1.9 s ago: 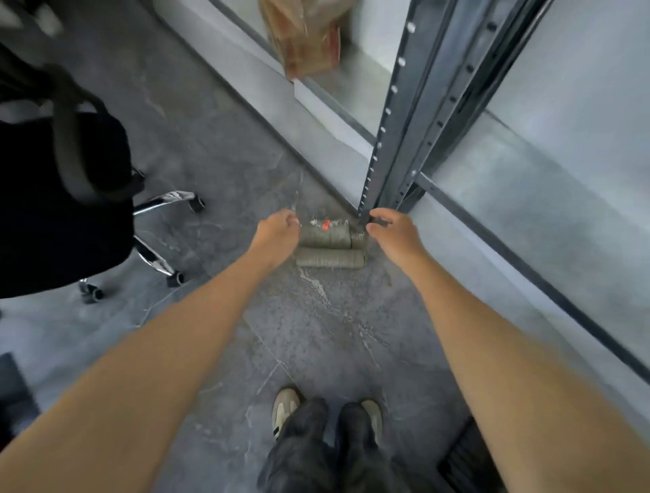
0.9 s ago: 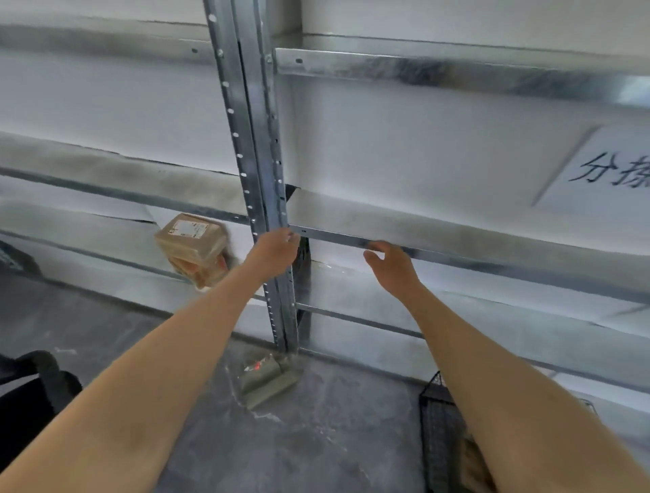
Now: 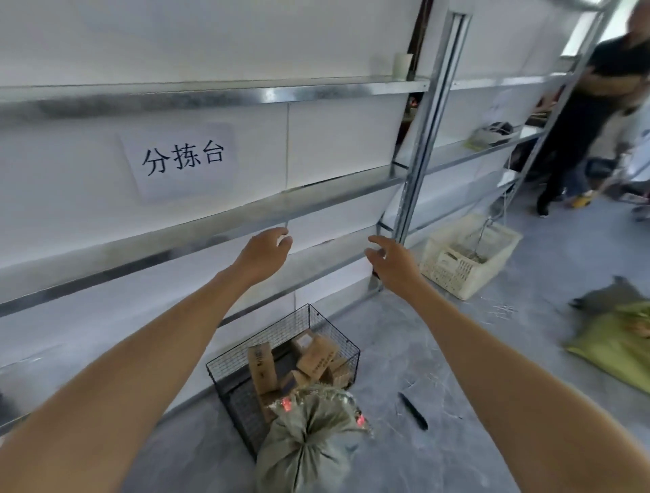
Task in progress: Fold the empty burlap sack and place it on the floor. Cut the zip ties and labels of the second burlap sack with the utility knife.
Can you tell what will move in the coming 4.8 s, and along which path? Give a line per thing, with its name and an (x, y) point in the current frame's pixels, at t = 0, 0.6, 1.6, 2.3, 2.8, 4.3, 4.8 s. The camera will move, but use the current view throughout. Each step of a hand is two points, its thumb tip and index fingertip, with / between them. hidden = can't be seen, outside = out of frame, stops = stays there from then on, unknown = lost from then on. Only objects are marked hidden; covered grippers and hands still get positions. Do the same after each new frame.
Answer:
filled green burlap sack: (310, 442) (310, 442) (310, 442) (310, 442) (310, 442) (326, 444) (307, 452)
green utility knife: (413, 412) (413, 412) (413, 412) (413, 412) (413, 412) (365, 394) (341, 426)
left hand: (290, 236)/(287, 230) (427, 209)/(419, 203) (405, 243)/(401, 251) (392, 369)/(391, 377) (373, 410)/(364, 408) (346, 390)/(338, 384) (302, 446)/(296, 434)
right hand: (367, 248)/(369, 237) (522, 235)/(519, 227) (458, 243)/(452, 244) (429, 361)/(426, 359) (415, 409)/(416, 403) (361, 398)/(360, 398) (330, 441)/(326, 428)

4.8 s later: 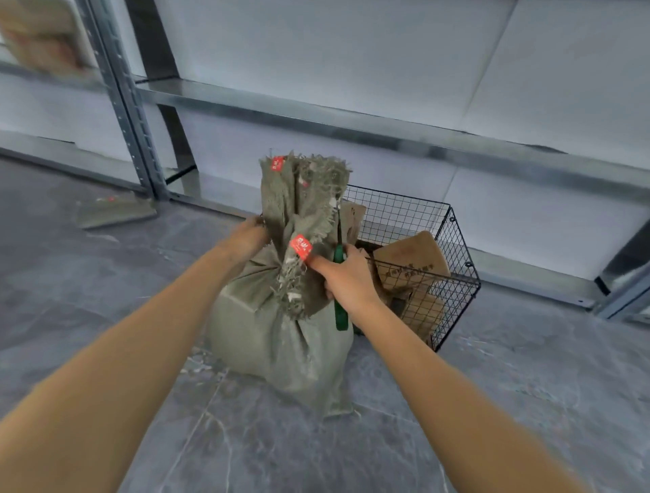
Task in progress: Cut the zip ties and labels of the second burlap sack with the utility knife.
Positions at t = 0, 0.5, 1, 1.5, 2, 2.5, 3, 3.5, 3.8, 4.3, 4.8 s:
filled green burlap sack: (289, 305) (285, 310) (330, 313) (368, 337) (379, 349) (384, 348) (385, 351) (384, 352) (381, 353) stops
green utility knife: (340, 269) (333, 269) (382, 257) (406, 306) (413, 322) (433, 347) (441, 374) (439, 377) (437, 376) (437, 376) (431, 371)
white zip tie: hidden hidden (331, 268) (380, 309) (385, 319) stops
left hand: (269, 238)/(279, 224) (305, 265)/(312, 269) (339, 223)/(330, 226) (376, 276)/(376, 278) (393, 315)/(396, 305) (389, 314)/(392, 303) (390, 314)/(389, 300) stops
right hand: (299, 251)/(317, 249) (324, 249)/(326, 250) (366, 234)/(363, 239) (378, 290)/(391, 298) (393, 299)/(401, 308) (417, 328)/(411, 346) (417, 346)/(421, 378) (414, 351)/(421, 383) (414, 348)/(419, 381) (415, 350)/(421, 381) (413, 341)/(416, 374)

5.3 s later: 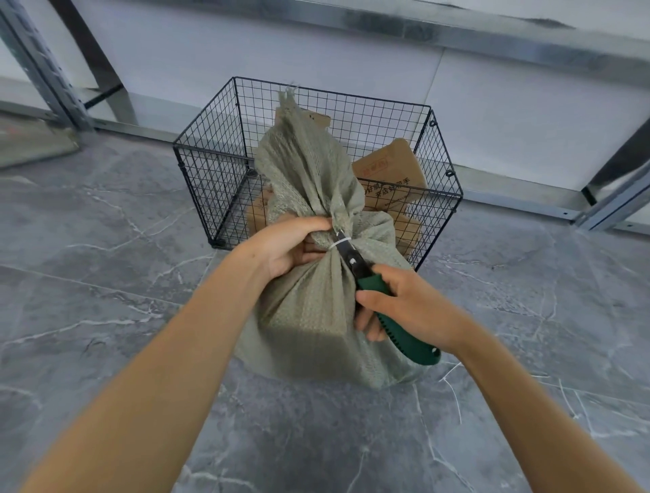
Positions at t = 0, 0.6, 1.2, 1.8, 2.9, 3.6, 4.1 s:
filled green burlap sack: (317, 283) (317, 283) (313, 283) (321, 270) (353, 286) (359, 281) (357, 281)
green utility knife: (382, 300) (380, 302) (365, 298) (368, 269) (403, 213) (412, 254) (405, 247)
white zip tie: (339, 242) (336, 247) (331, 239) (350, 217) (371, 256) (379, 237) (377, 238)
left hand: (335, 227)/(340, 220) (351, 224)/(349, 226) (333, 226)/(339, 233) (329, 204)/(329, 209) (365, 229)/(362, 248) (369, 223)/(373, 235) (374, 222)/(375, 230)
right hand: (355, 294)/(357, 298) (354, 298)/(360, 309) (338, 279)/(347, 299) (344, 240)/(344, 259) (394, 177)/(391, 192) (379, 239)/(383, 257) (386, 238)/(390, 256)

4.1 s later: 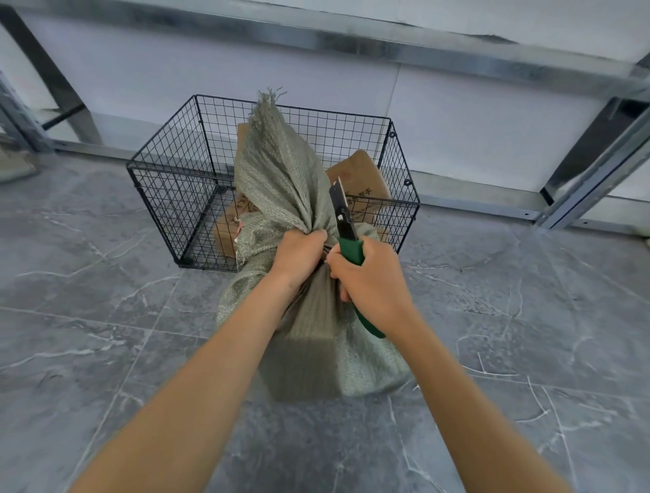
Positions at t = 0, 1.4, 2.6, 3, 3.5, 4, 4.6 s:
filled green burlap sack: (315, 295) (376, 288) (372, 279) (358, 270) (344, 257) (340, 254) (339, 247)
green utility knife: (354, 259) (499, 367) (451, 274) (432, 229) (443, 215) (407, 151) (419, 146)
left hand: (328, 236)/(331, 243) (410, 237)/(408, 220) (412, 220)/(402, 207) (392, 179)/(376, 173) (362, 146)/(350, 152) (333, 98)/(339, 88) (392, 25)/(393, 95)
right hand: (335, 252)/(341, 269) (482, 344)/(487, 348) (427, 255)/(424, 268) (403, 188)/(405, 210) (414, 188)/(421, 194) (364, 108)/(353, 119) (380, 115)/(375, 136)

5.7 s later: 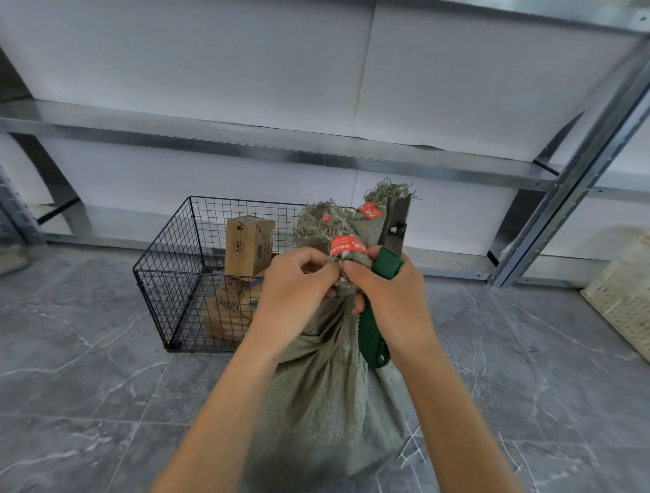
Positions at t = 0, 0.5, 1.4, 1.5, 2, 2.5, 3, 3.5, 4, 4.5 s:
filled green burlap sack: (327, 356) (330, 354) (331, 354) (328, 356) (331, 365) (326, 366) (321, 369) (309, 380) (308, 379) (315, 355)
green utility knife: (383, 283) (386, 279) (390, 327) (391, 329) (384, 323) (370, 319) (360, 318) (335, 323) (333, 319) (365, 343)
left hand: (337, 263)/(341, 272) (336, 262)/(339, 271) (316, 243)/(325, 254) (315, 242)/(324, 251) (324, 248)/(330, 258) (321, 246)/(324, 252) (299, 216)/(315, 248) (279, 229)/(284, 266) (264, 232)/(274, 264) (243, 223)/(261, 235)
right hand: (344, 260)/(354, 261) (359, 260)/(357, 255) (350, 304)/(342, 296) (350, 306)/(347, 307) (345, 292)/(345, 300) (334, 283)/(335, 293) (323, 272)/(319, 298) (302, 278)/(304, 312) (304, 278)/(299, 304) (322, 314)/(324, 338)

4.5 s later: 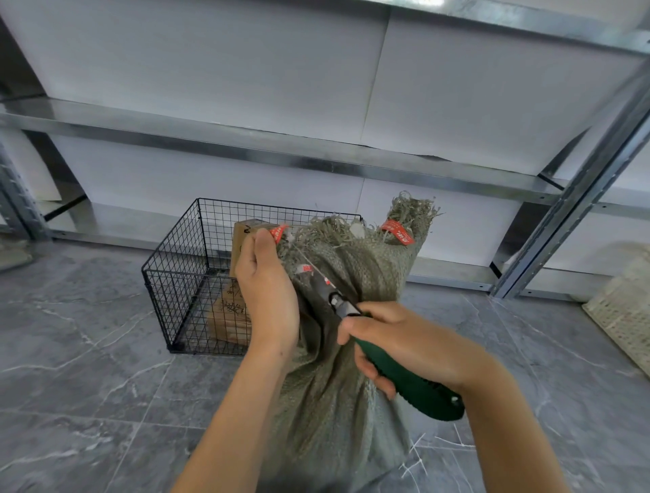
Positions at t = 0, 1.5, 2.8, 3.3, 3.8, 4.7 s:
filled green burlap sack: (330, 361) (340, 372) stops
green utility knife: (381, 351) (397, 297) (435, 302) (435, 302) (424, 306) (422, 313)
left hand: (262, 228)/(280, 241) (362, 284)/(364, 291) (301, 272)/(320, 255) (329, 274)/(335, 271) (347, 274)/(344, 254) (324, 257)/(324, 254)
right hand: (338, 321)/(340, 344) (362, 279)/(372, 300) (410, 296)/(411, 279) (415, 298)/(418, 290) (401, 286)/(405, 283) (386, 259)/(387, 286)

